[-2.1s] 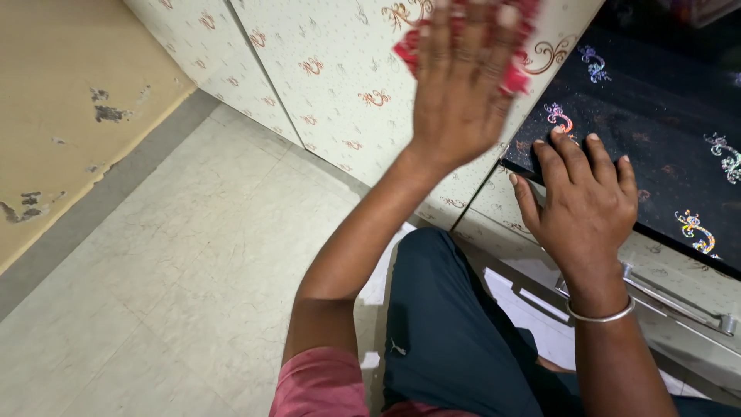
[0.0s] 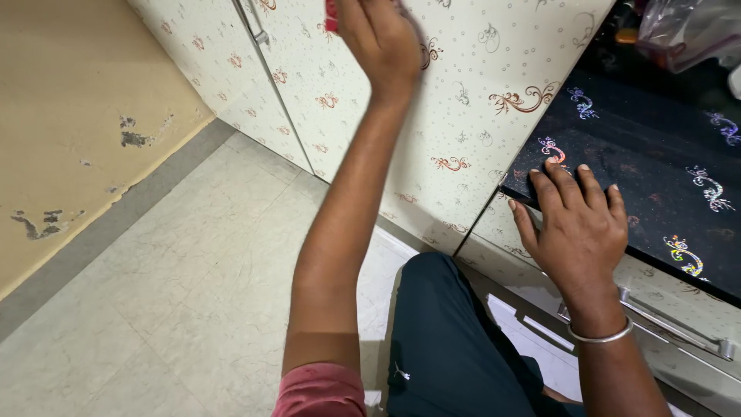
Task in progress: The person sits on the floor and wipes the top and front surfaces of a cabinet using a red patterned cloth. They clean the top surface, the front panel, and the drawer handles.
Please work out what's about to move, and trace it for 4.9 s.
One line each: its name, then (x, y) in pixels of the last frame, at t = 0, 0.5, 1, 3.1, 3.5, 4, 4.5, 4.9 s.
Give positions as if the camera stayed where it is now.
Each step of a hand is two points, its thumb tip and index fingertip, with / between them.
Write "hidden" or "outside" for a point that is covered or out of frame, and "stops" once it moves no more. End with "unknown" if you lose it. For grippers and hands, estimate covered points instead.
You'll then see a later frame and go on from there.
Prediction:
red patterned cloth: (336, 14) outside (528, 23) (544, 3) (546, 61) (545, 63) outside (563, 5)
left hand: outside (621, 3)/outside (624, 55)/(608, 46) (573, 40)/outside (539, 114)/(566, 74) (544, 129)/(567, 81) (620, 5)/outside (580, 51)/outside
right hand: (516, 200)/(539, 178) (521, 199)/(543, 172) (523, 204)/(543, 175) (546, 210)/(563, 177) (545, 210)/(559, 180) (543, 212)/(561, 176) (543, 209)/(561, 174) (537, 209)/(553, 174)

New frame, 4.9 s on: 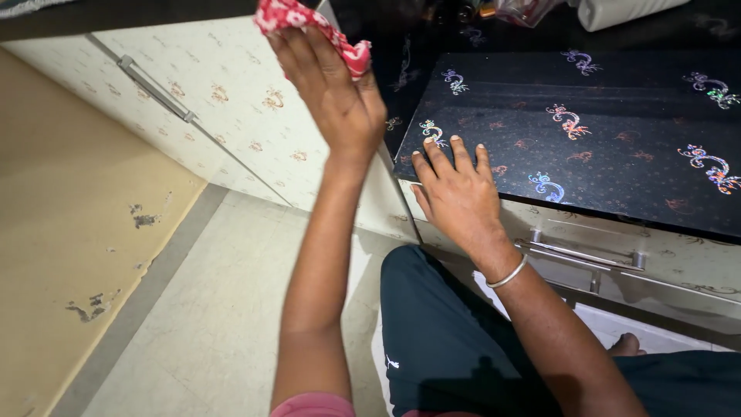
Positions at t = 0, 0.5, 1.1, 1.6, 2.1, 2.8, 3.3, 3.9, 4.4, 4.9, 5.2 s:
red patterned cloth: (315, 32) (367, 122) (397, 179) (454, 128) (469, 80) (550, 148) (702, 169) outside outside outside outside
left hand: (365, 55)/(317, 24) (389, 147)/(383, 113) (426, 206)/(413, 168) (488, 142)/(471, 114) (504, 91)/(483, 71) (587, 179)/(580, 135) (733, 229)/outside outside outside outside (677, 321)/(680, 280)
right hand: (415, 187)/(417, 153) (413, 189)/(415, 155) (434, 225)/(432, 181) (554, 237)/(571, 204) (561, 224)/(578, 199) (574, 226)/(588, 203) (728, 247)/(739, 241) outside outside outside outside

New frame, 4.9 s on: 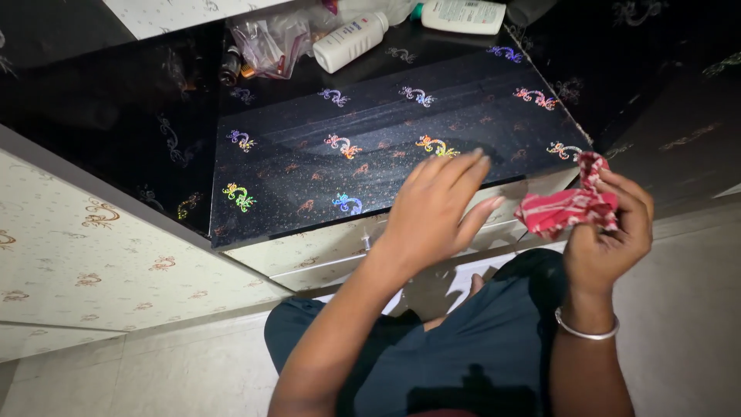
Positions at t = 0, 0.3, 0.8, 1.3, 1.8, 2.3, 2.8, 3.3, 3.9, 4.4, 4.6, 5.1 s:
red patterned cloth: (570, 206) (578, 224) (538, 254) (519, 241) (512, 240) (467, 247) (431, 257) (511, 240) (499, 257) (487, 257) (521, 242) (521, 240)
cream floral drawer with metal handle: (365, 264) (365, 264) (404, 263) (398, 266) (389, 269) (388, 270) (391, 268) stops
left hand: (495, 208)/(481, 169) (448, 264)/(436, 235) (424, 296)/(414, 273) (422, 302)/(415, 280) stops
right hand: (593, 213)/(595, 191) (601, 222)/(601, 203) (550, 241)/(552, 238) (533, 243)/(536, 240) (528, 234)/(526, 229) (458, 252)/(464, 240) (427, 260)/(430, 250) (514, 238)/(518, 232) (512, 240)/(512, 233) (498, 259)/(497, 241) (533, 240)/(530, 226) (531, 240)/(526, 225)

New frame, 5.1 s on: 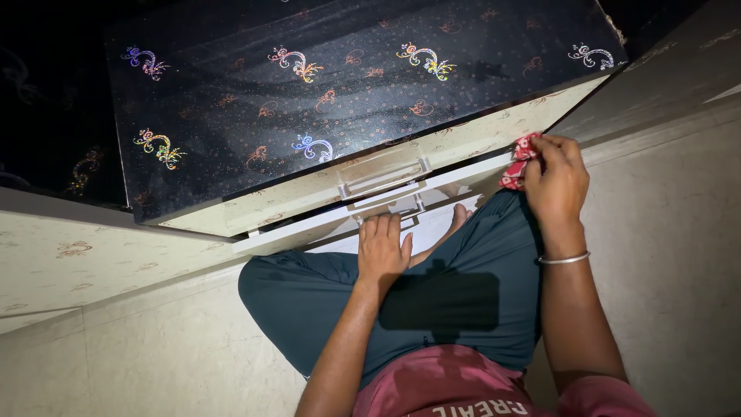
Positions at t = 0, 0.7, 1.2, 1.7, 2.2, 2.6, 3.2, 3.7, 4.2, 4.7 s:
red patterned cloth: (521, 160) (497, 170) (489, 171) (456, 182) (429, 192) (407, 200) (390, 202) (445, 188) (511, 163) (518, 156)
left hand: (410, 236)/(397, 213) (415, 235)/(404, 214) (401, 228)/(389, 202) (398, 225)/(389, 201) stops
right hand: (532, 159)/(528, 142) (508, 170)/(504, 152) (499, 173)/(496, 155) (464, 185)/(462, 165) (434, 196)/(433, 175) (412, 204)/(411, 184) (399, 211)/(396, 195) (452, 190)/(447, 173) (521, 163)/(520, 149) (518, 166)/(522, 149)

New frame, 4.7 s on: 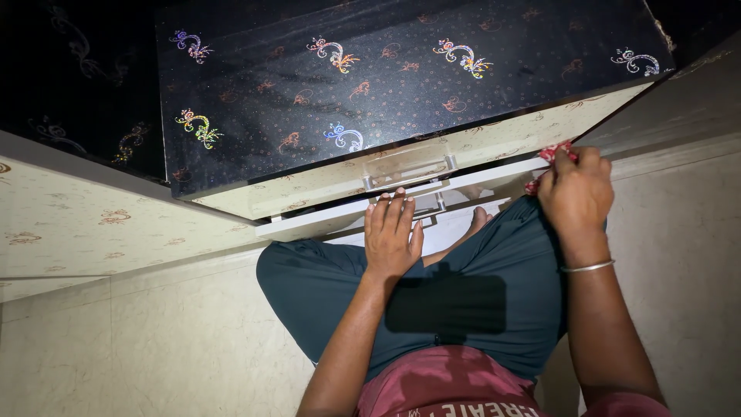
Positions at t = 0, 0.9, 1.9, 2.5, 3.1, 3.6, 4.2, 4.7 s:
red patterned cloth: (552, 162) (452, 180) (378, 196) (354, 197) (369, 215) (359, 203) (301, 220) (259, 230)
left hand: (418, 224)/(411, 199) (416, 223)/(408, 199) (379, 225)/(368, 201) (359, 224)/(349, 201) (353, 221)/(348, 202) (384, 224)/(375, 199) (317, 234)/(302, 214) (270, 236)/(257, 224)
right hand: (551, 173)/(557, 156) (453, 199)/(457, 172) (385, 219)/(382, 195) (360, 222)/(357, 202) (390, 210)/(386, 200) (392, 204)/(399, 191) (385, 204)/(390, 190) (383, 205)/(388, 190)

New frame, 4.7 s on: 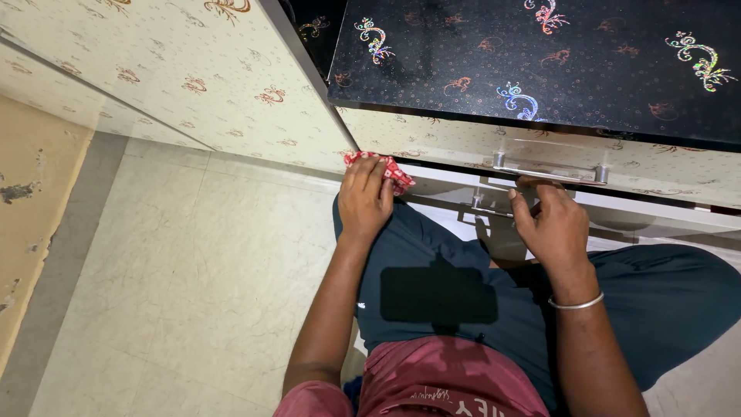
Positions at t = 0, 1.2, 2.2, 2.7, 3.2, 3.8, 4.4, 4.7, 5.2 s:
red patterned cloth: (381, 169) (490, 182) (384, 173) (384, 179) (417, 177) (473, 177) (376, 168) (395, 178) (405, 182)
cream floral drawer with metal handle: (530, 198) (533, 201) (530, 202) (531, 194) (515, 187) stops
left hand: (387, 179)/(383, 162) (507, 200)/(503, 188) (388, 181)/(384, 174) (376, 180)/(372, 179) (411, 177)/(406, 180) (466, 182)/(463, 174) (370, 168)/(365, 166) (390, 176)/(389, 172) (395, 171)/(409, 168)
right hand: (513, 193)/(524, 181) (515, 196)/(529, 191) (512, 198)/(525, 193) (504, 201)/(518, 190) (515, 228)/(522, 233) (506, 233)/(514, 237) stops

